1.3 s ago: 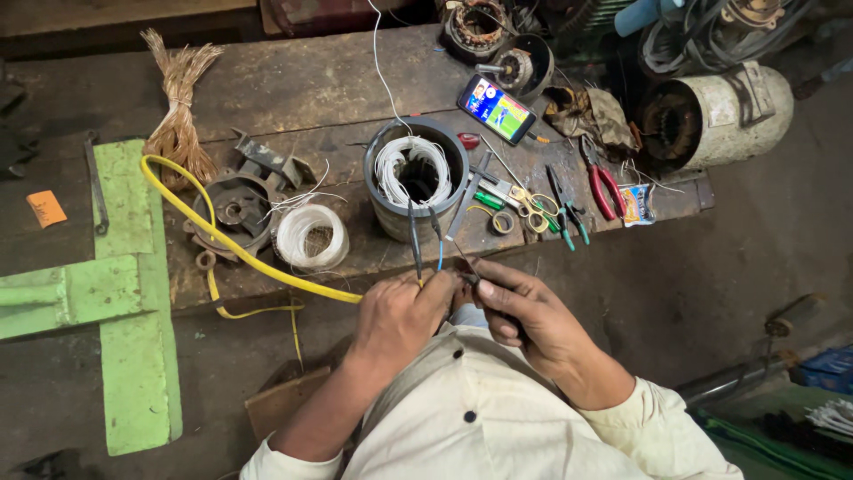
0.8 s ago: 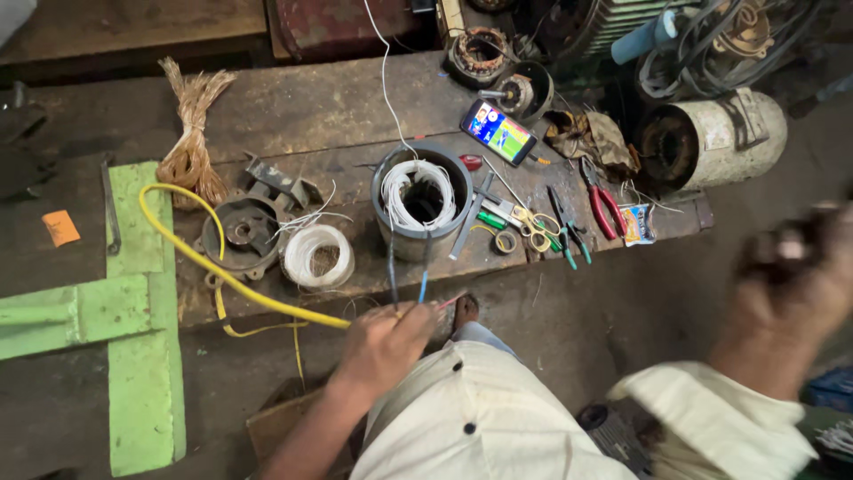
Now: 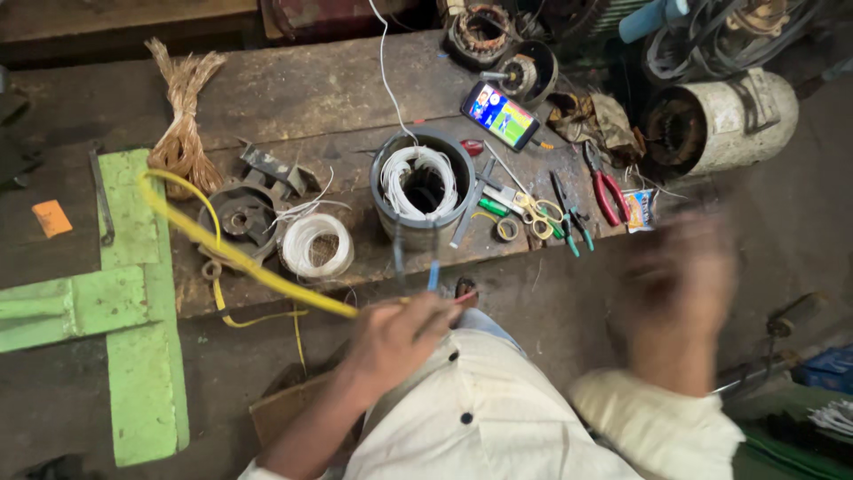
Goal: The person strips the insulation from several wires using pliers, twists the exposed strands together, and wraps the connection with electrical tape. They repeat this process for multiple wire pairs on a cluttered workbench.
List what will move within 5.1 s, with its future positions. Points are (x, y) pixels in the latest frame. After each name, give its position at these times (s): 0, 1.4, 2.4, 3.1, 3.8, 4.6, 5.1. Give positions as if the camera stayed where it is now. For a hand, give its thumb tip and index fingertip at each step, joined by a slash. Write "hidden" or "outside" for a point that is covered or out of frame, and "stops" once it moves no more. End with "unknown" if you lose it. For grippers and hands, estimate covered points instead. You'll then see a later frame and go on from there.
yellow power cable: (243, 263) (278, 248) (240, 292) (293, 341) (290, 353) stops
grey motor stator with white windings: (421, 187) (421, 187) (421, 187) (421, 187) (421, 187) (412, 203) (412, 183)
white lead wire: (384, 76) (384, 76) (384, 76) (384, 76) (475, 166) (502, 194) (487, 198)
small dark knife blade: hidden (515, 289) (575, 188) hidden hidden hidden (565, 201)
left hand: (456, 315)/(449, 307) (458, 298)/(478, 277) (449, 346)/(445, 328) (462, 363)/(454, 352) (406, 412)/(387, 395) (456, 192)/(463, 176) (394, 201)/(420, 178)
right hand: (631, 244)/(627, 230) (534, 299)/(533, 266) (571, 195)/(579, 171) (501, 243)/(481, 231) (542, 200)/(542, 194) (559, 261)/(554, 248) (641, 247)/(567, 223)

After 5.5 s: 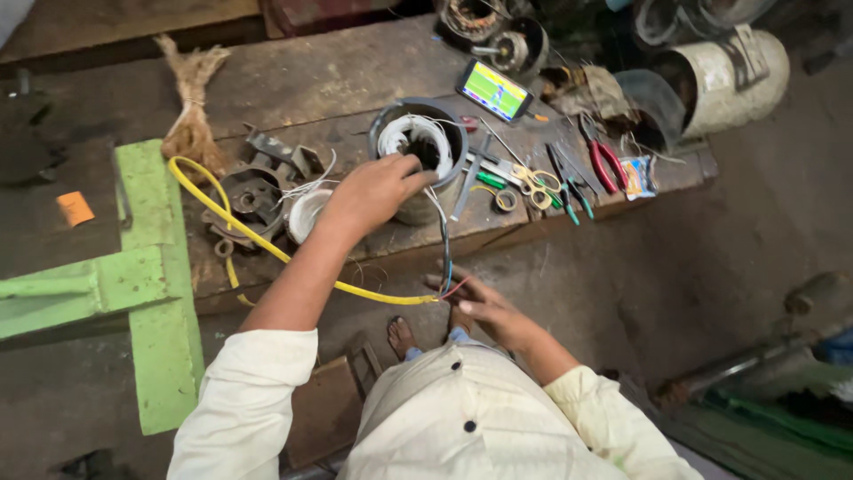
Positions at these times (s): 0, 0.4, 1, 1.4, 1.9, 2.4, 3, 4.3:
yellow power cable: (273, 249) (296, 218) (300, 215) (310, 214) (313, 216) (323, 216) (326, 223) (306, 239)
grey motor stator with white windings: (417, 152) (408, 149) (402, 144) stops
white lead wire: (513, 163) (503, 142) (476, 115) (459, 97) (436, 98) (469, 248) stops
left hand: (406, 188)/(433, 176) (411, 180)/(441, 173) (433, 161)/(425, 149) (455, 122)/(447, 110) (439, 168)/(428, 162) (446, 220)/(447, 198) stops
right hand: (472, 297)/(442, 262) (490, 273)/(480, 265) (491, 275)/(487, 263) (489, 276)/(485, 262) (489, 273)/(486, 259) (487, 270)/(478, 241) (479, 272)/(472, 257) (485, 277)/(487, 260)

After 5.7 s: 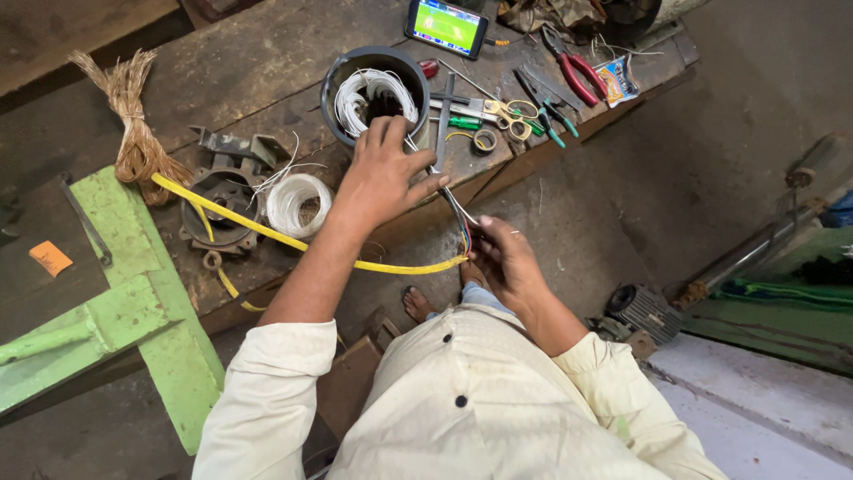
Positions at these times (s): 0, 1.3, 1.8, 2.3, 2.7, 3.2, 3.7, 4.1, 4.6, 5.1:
yellow power cable: (296, 244) (273, 264) stops
grey motor stator with white windings: (375, 104) (394, 106) stops
white lead wire: (464, 211) (469, 145) (495, 121) (502, 129) (501, 106) (497, 129) (487, 128) (494, 127) (403, 162) (482, 152)
small dark knife blade: (550, 89) (550, 89) (550, 89) (554, 85) (601, 96) (508, 86) (502, 115) (487, 105) (483, 102) (480, 99)
left hand: (443, 183)/(430, 160) (458, 152)/(452, 148) (474, 130)/(463, 122) (489, 138)/(471, 132) (490, 128)/(475, 124) (486, 141)/(473, 138) (474, 140)/(463, 136) (479, 145)/(467, 148) (406, 173)/(393, 188) (473, 157)/(457, 162)
right hand: (488, 218)/(472, 222) (559, 158)/(556, 151) (573, 104)/(574, 96) (567, 105)/(570, 97) (586, 116)/(571, 105) (511, 144)/(475, 129) (524, 174)/(502, 145) (502, 150)/(477, 137) outside (488, 170)/(464, 124)

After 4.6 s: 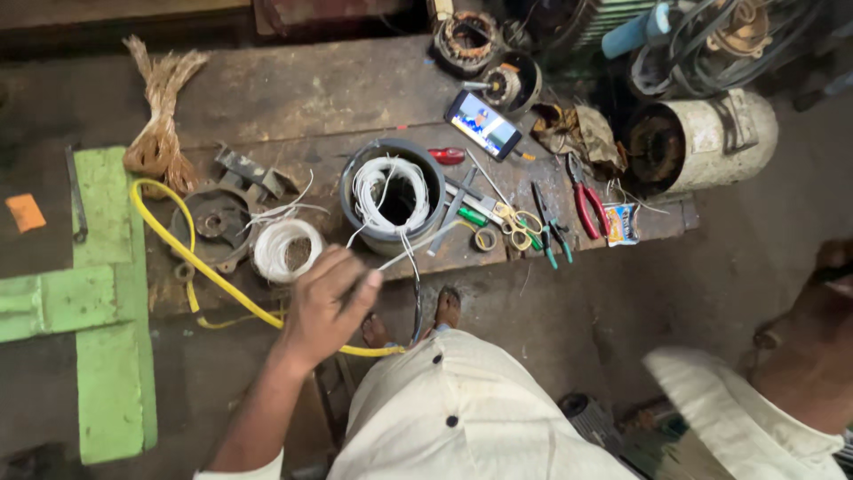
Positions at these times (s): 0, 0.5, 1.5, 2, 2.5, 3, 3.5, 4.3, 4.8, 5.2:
white lead wire: (389, 263) (463, 274) (509, 289) (455, 273) (467, 273) (473, 269) (477, 280) (477, 280) (487, 289) (498, 294)
small dark knife blade: (473, 260) (472, 255) (505, 270) (528, 311) (490, 285) hidden hidden (488, 258) (480, 277) (519, 285)
left hand: (388, 275)/(372, 282) (453, 290)/(437, 286) (479, 303)/(456, 301) (445, 283)/(424, 284) (447, 282)/(433, 281) (447, 276)/(453, 278) (456, 288)/(437, 295) (471, 289)/(457, 289) (468, 299)/(465, 284) (487, 301)/(468, 297)
right hand: (837, 249)/(830, 251) (467, 293)/(461, 233) (516, 288)/(492, 262) (528, 324)/(506, 289) (476, 316)/(450, 267) (476, 305)/(457, 267) (491, 308)/(480, 281) (484, 299)/(489, 245) (481, 303)/(470, 265) (529, 302)/(508, 266)

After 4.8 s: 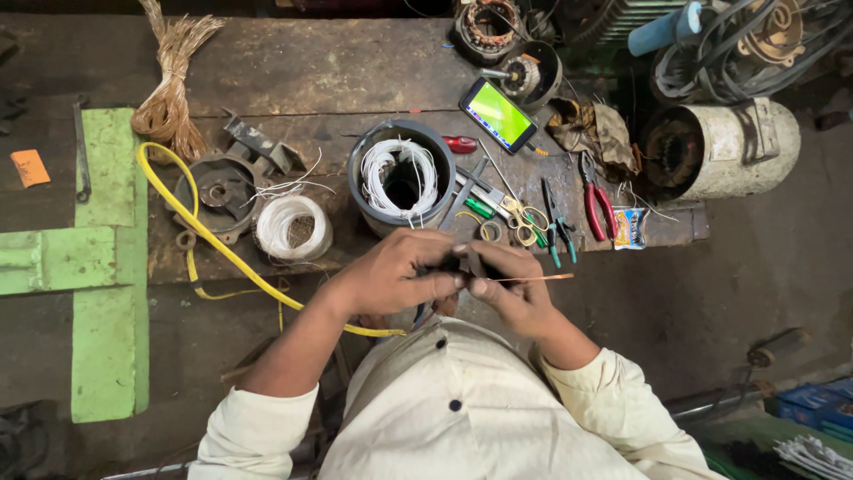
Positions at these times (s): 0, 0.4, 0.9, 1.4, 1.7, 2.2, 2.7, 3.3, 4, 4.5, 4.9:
yellow power cable: (237, 261) (237, 261) (237, 261) (237, 261) (237, 261) (237, 261) (249, 263) (224, 243) (232, 248) (220, 243) (214, 243)
white lead wire: (482, 280) (494, 286) (463, 260) (388, 255) (396, 243) (438, 214) (438, 214) (438, 214) (456, 216) (423, 252) (431, 257)
small dark knife blade: (473, 264) (512, 276) (500, 288) (700, 227) (569, 230) (572, 193) (564, 195) stops
left hand: (459, 285)/(459, 271) (479, 289)/(461, 284) (460, 270)/(442, 259) (400, 264)/(389, 258) (439, 311)/(443, 299) (363, 351)/(352, 339) (423, 319)/(409, 305) (411, 323)/(383, 280) (418, 317)/(412, 319) (417, 319)/(413, 317) (416, 324)/(415, 311)
right hand: (473, 292)/(466, 252) (522, 294)/(504, 257) (505, 312)/(491, 265) (706, 226)/(713, 204) (573, 229)/(585, 211) (579, 200)/(598, 170) (462, 326)/(443, 319) (463, 319)/(446, 300) (472, 253)/(476, 237) (444, 339)/(438, 331) (439, 330)/(437, 326)

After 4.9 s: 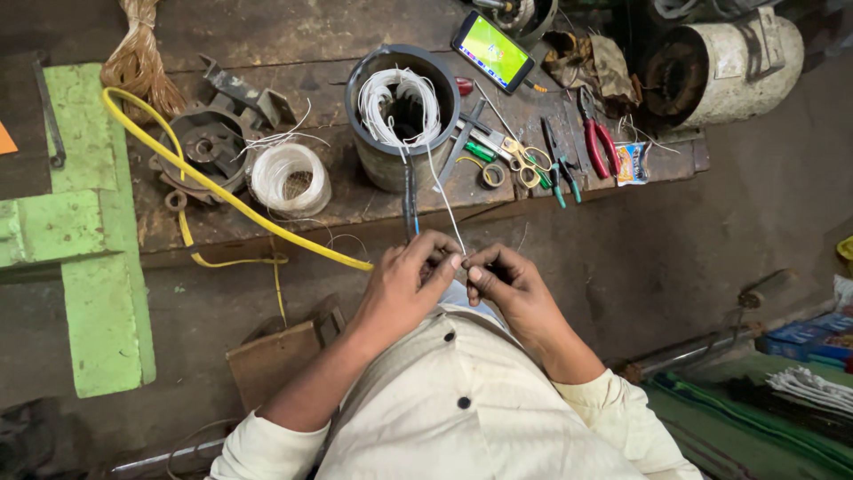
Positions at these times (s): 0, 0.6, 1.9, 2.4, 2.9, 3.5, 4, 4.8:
yellow power cable: (229, 199) (230, 205) (243, 210) (237, 199) (245, 199) (250, 202) (251, 202) (242, 198)
left hand: (456, 260)/(452, 249) (453, 262)/(452, 254) (458, 279)/(457, 262) (468, 271)/(464, 263) (473, 269)/(465, 263) (470, 267)/(463, 260) stops
right hand: (472, 271)/(469, 269) (471, 277)/(467, 275) (474, 252)/(486, 241) (483, 293)/(478, 300) (484, 309)/(486, 304) (478, 307)/(481, 300) (483, 307)/(486, 300) (486, 299)/(496, 293)

